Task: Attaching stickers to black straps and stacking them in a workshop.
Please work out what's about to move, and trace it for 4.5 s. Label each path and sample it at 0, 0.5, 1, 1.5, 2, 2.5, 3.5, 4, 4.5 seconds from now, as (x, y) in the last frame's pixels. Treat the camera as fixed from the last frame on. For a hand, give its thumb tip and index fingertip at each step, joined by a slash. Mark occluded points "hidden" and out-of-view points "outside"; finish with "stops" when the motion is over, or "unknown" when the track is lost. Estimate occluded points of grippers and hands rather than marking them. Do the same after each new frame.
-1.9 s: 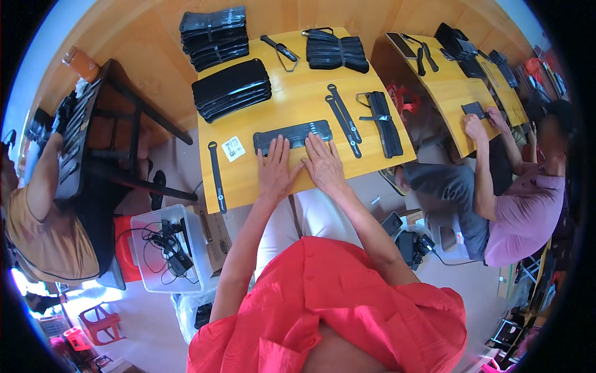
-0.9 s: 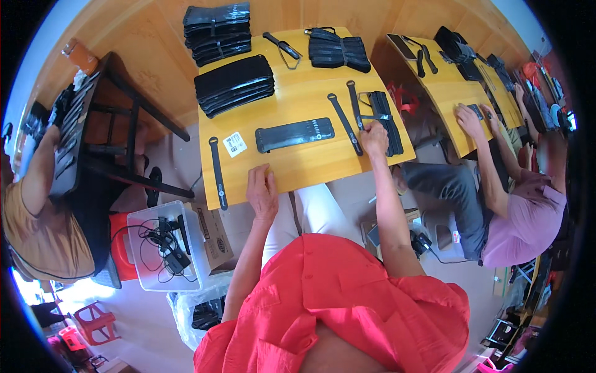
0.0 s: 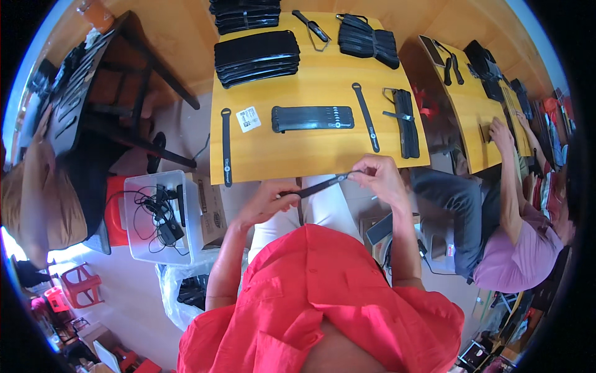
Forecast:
black strap with white logo: (318, 187) (313, 148) (312, 133) (312, 132) (309, 136) (311, 133) stops
left hand: (297, 195)/(298, 197) (272, 155)/(272, 152) (270, 136)/(270, 134) stops
right hand: (353, 174)/(353, 172) (355, 144)/(353, 143) (353, 131)/(353, 130) (355, 132)/(356, 132) (350, 139)/(353, 137) (353, 134)/(353, 133) (352, 131)/(354, 131) stops

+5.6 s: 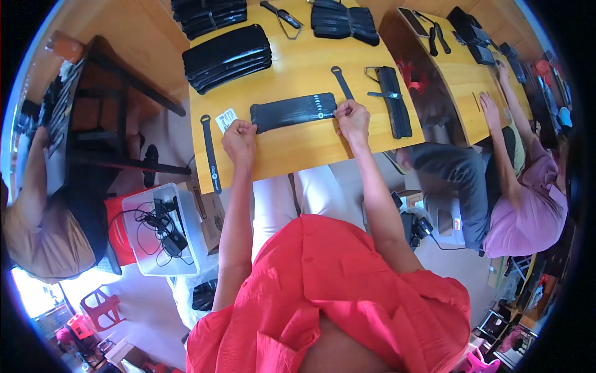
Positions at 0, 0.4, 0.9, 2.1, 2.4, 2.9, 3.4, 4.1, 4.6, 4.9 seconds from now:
black strap with white logo: (346, 90) (346, 90) (359, 93) (358, 149) (350, 158) (329, 178) (305, 143) (298, 126) stops
left hand: (253, 126)/(249, 128) (242, 152)/(239, 147) (284, 181)/(282, 175) (314, 180)/(317, 183) (320, 181)/(310, 154) (298, 195)/(302, 192) (265, 153)/(263, 151) (258, 135)/(256, 133) stops
right hand: (338, 111)/(339, 112) (367, 118)/(370, 117) (371, 122)/(373, 119) (395, 147)/(393, 140) (378, 169)/(376, 163) (368, 162)/(365, 158) (348, 133)/(346, 132) (342, 116)/(343, 120) stops

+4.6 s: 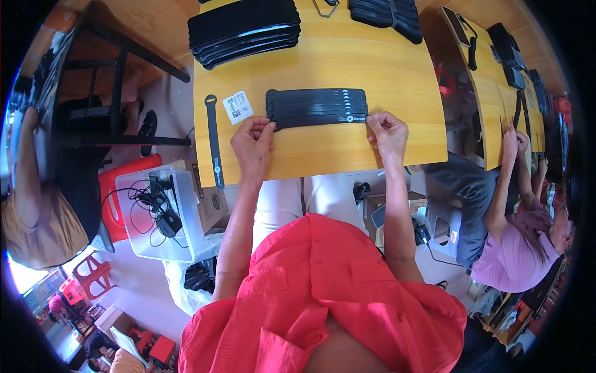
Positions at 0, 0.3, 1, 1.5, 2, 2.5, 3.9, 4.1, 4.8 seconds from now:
black strap with white logo: (214, 141) (214, 141) (214, 141) (214, 141) (214, 141) (214, 141) (214, 141) (213, 132) (267, 161)
left hand: (272, 123)/(269, 122) (272, 123)/(269, 122) (270, 122)/(267, 123) (270, 121)/(267, 123) (268, 119)/(266, 121) (266, 122)/(257, 110) (229, 148)/(207, 138) (219, 155)/(205, 151) (289, 176)/(285, 167)
right hand: (368, 116)/(369, 120) (369, 117)/(369, 122) (368, 115)/(368, 121) (367, 116)/(369, 121) (366, 114)/(368, 117) (377, 115)/(375, 113) (387, 108)/(387, 97) (387, 109)/(385, 100) (310, 184)/(305, 182)

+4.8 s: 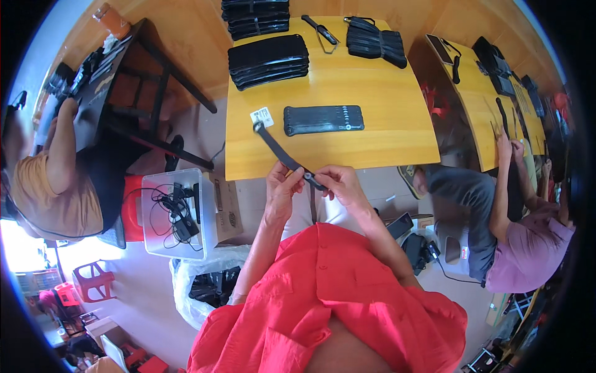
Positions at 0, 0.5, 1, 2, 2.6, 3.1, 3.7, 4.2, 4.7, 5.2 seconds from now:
black strap with white logo: (283, 157) (311, 171) (328, 145) (323, 138) (323, 135) (323, 134) (323, 135) (323, 135) (326, 135) hidden
left hand: (300, 168)/(297, 162) (273, 156)/(274, 151) (289, 145)/(288, 143) (284, 137)/(282, 139) (285, 136)/(282, 139) (284, 135)/(281, 138) (284, 135)/(281, 138) (282, 134)/(278, 138) (275, 116)/(271, 125) (287, 103)/(275, 114)
right hand: (317, 177)/(314, 177) (348, 177)/(345, 174) (367, 147)/(368, 150) (363, 138)/(363, 140) (365, 133)/(364, 136) (365, 132)/(364, 135) (365, 132)/(365, 134) (363, 131)/(365, 134) (377, 124)/(374, 125) (388, 124)/(389, 122)

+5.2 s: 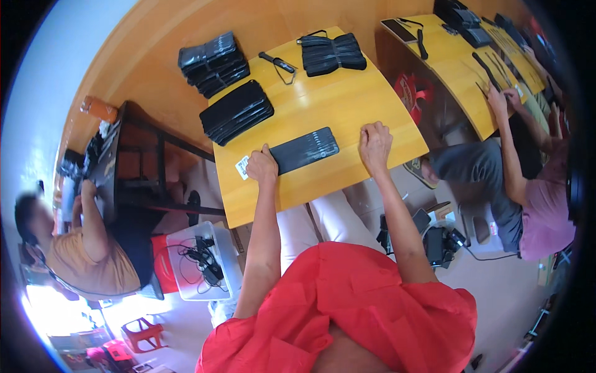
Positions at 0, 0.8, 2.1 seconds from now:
sheet of overlapping black straps: (302, 151) (322, 141) (315, 162)
left hand: (266, 145)/(260, 157) (291, 116)/(282, 125) (326, 177)/(316, 160)

